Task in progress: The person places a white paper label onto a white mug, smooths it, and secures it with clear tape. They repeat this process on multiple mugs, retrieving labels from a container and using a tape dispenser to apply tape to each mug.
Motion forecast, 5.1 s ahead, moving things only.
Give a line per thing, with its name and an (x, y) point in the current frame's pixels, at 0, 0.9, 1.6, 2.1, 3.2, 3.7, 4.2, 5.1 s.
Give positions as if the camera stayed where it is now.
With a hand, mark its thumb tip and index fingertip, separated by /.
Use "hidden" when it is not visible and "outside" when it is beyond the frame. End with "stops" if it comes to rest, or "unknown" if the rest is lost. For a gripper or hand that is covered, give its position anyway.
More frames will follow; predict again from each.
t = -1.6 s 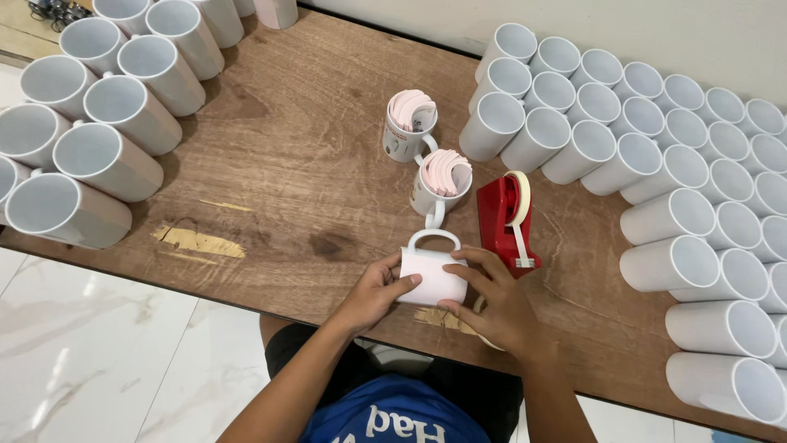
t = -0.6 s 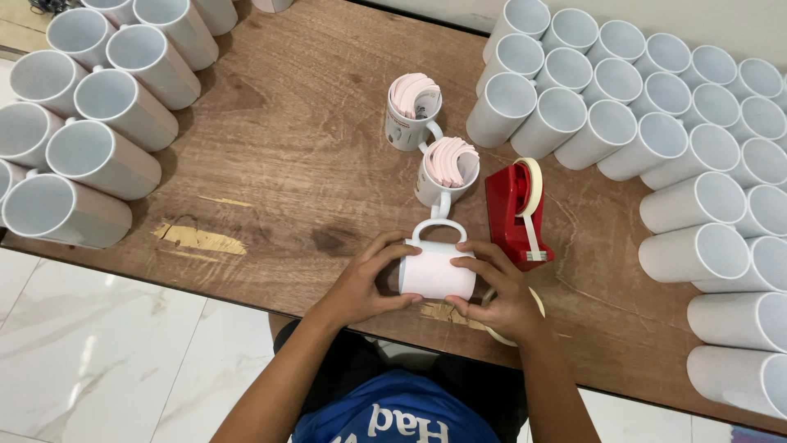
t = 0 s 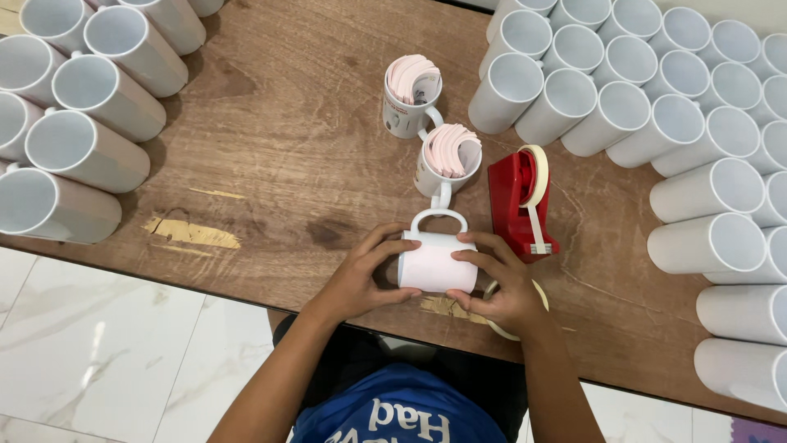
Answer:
right hand: (451, 293)/(452, 256) (450, 293)/(454, 257) (553, 239)/(565, 234) (544, 234)/(546, 238) (538, 263)/(570, 249) (537, 261)/(568, 245) (539, 260)/(560, 249) (551, 268)/(577, 248)

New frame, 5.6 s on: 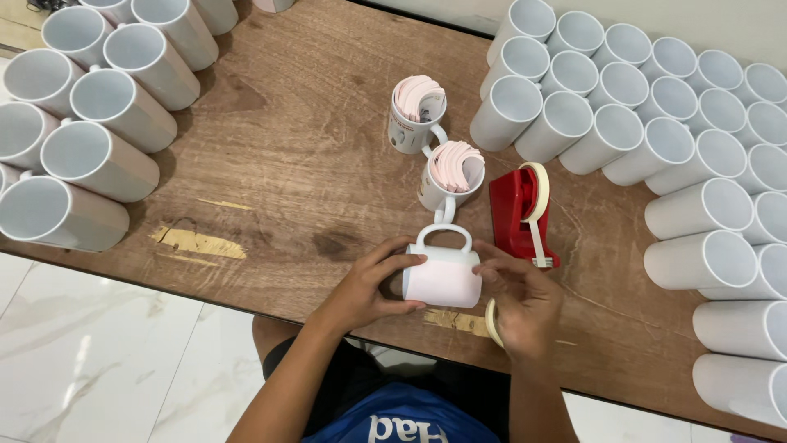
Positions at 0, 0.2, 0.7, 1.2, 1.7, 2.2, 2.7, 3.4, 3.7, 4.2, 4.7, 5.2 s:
right hand: (482, 269)/(482, 265) (463, 266)/(463, 261) (440, 262)/(439, 256) (439, 262)/(440, 252) (442, 252)/(458, 254) (439, 261)/(445, 240) (443, 266)/(445, 236) (445, 262)/(440, 232) (449, 302)/(453, 243) (475, 300)/(478, 270) (473, 305)/(480, 269) (554, 254)/(554, 249)

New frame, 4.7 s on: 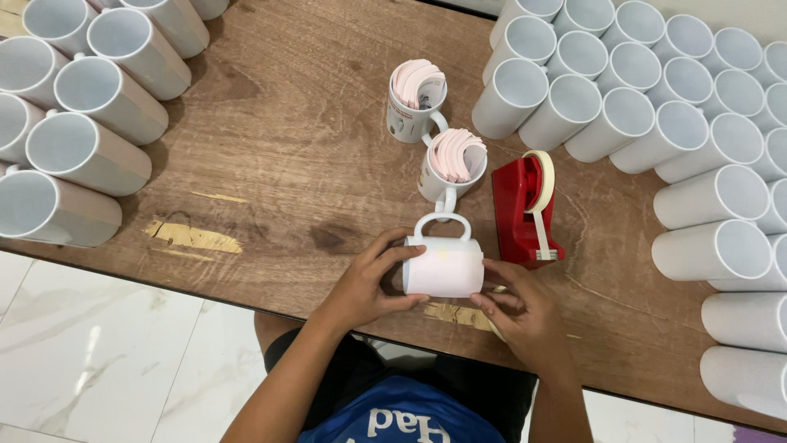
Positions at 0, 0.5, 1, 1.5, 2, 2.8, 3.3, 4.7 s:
right hand: (474, 300)/(481, 263) (559, 247)/(559, 240) (553, 234)/(551, 235) (552, 259)/(571, 255) (538, 267)/(563, 264) (446, 309)/(476, 333) (441, 305)/(469, 325) (445, 298)/(471, 272)

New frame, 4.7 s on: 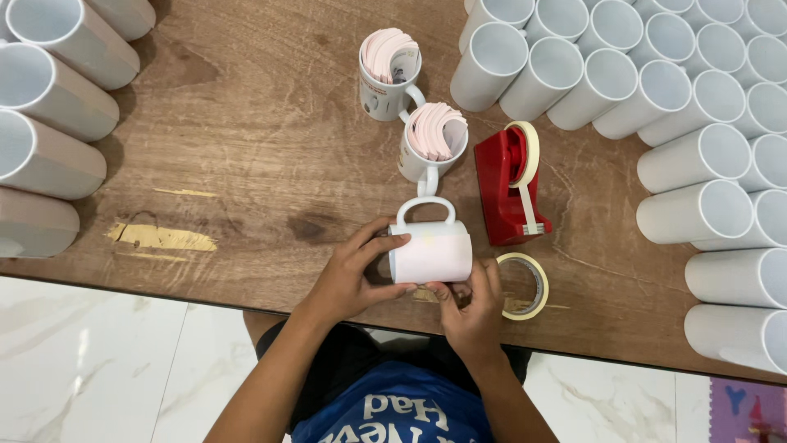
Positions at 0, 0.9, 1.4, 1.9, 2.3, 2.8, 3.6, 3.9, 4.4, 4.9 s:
plain white mug: (430, 249) (431, 249) (431, 247) (432, 250) (430, 250) (430, 250) (426, 283) (431, 291) (425, 280) (416, 275)
pinkish-white paper label: (432, 258) (432, 258) (432, 256) (434, 258) (432, 259) (430, 258) (434, 282) (429, 271) hidden hidden
left hand: (413, 287)/(411, 237) (414, 290)/(410, 239) (414, 288)/(411, 235) (413, 286)/(412, 233) (413, 289)/(412, 229) (410, 289)/(390, 209) (408, 334)/(377, 317) (416, 332)/(389, 317) (423, 335)/(388, 281) (409, 309)/(387, 280)
right hand: (432, 281)/(457, 253) (430, 281)/(462, 253) (433, 278)/(462, 260) (431, 281)/(463, 257) (431, 281)/(461, 259) (431, 280)/(460, 261) (433, 318)/(449, 284) (453, 326)/(460, 271) (440, 288)/(456, 278) (432, 276)/(448, 256)

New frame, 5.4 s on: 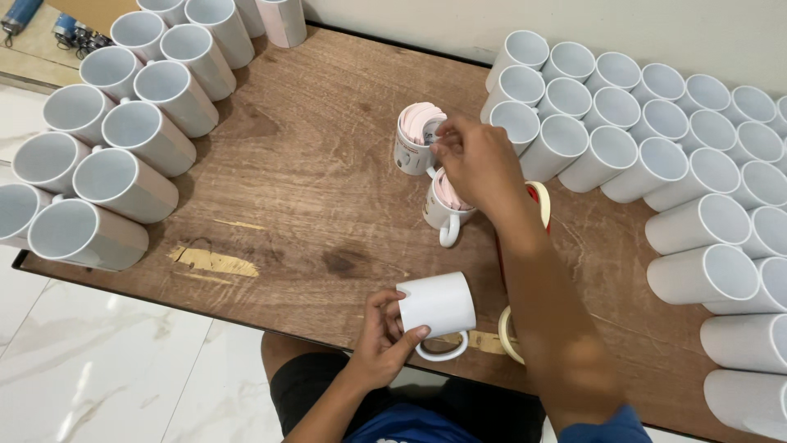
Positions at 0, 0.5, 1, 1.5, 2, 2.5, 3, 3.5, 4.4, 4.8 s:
pinkish-white paper label: hidden hidden hidden (440, 112) (476, 220) (430, 309) (441, 308) stops
left hand: (424, 332)/(403, 300) (428, 332)/(402, 304) (430, 334)/(404, 305) (433, 337)/(407, 303) (423, 330)/(405, 297) (427, 329)/(416, 291) (435, 334)/(418, 294) (432, 337)/(419, 288) stops
right hand: (437, 148)/(437, 137) (426, 139)/(425, 110) (425, 137)/(424, 104) (448, 121)/(441, 86) (477, 196)/(496, 143) (417, 299)/(410, 272) (456, 328)/(452, 294) (455, 332)/(452, 293) (453, 327)/(452, 289) (453, 326)/(452, 290)

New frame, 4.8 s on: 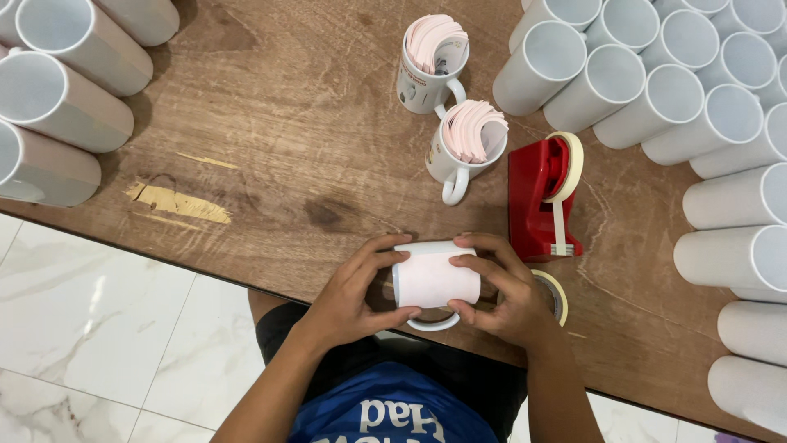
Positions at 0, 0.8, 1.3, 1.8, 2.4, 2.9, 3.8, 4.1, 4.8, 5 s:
right hand: (449, 302)/(452, 262) (449, 303)/(453, 261) (600, 245)/(602, 244) (567, 229)/(562, 236) (565, 258)/(597, 259) (564, 271)/(588, 266) (447, 264)/(447, 259) (436, 262)/(437, 258) (429, 259)/(444, 238) (432, 253)/(449, 244)

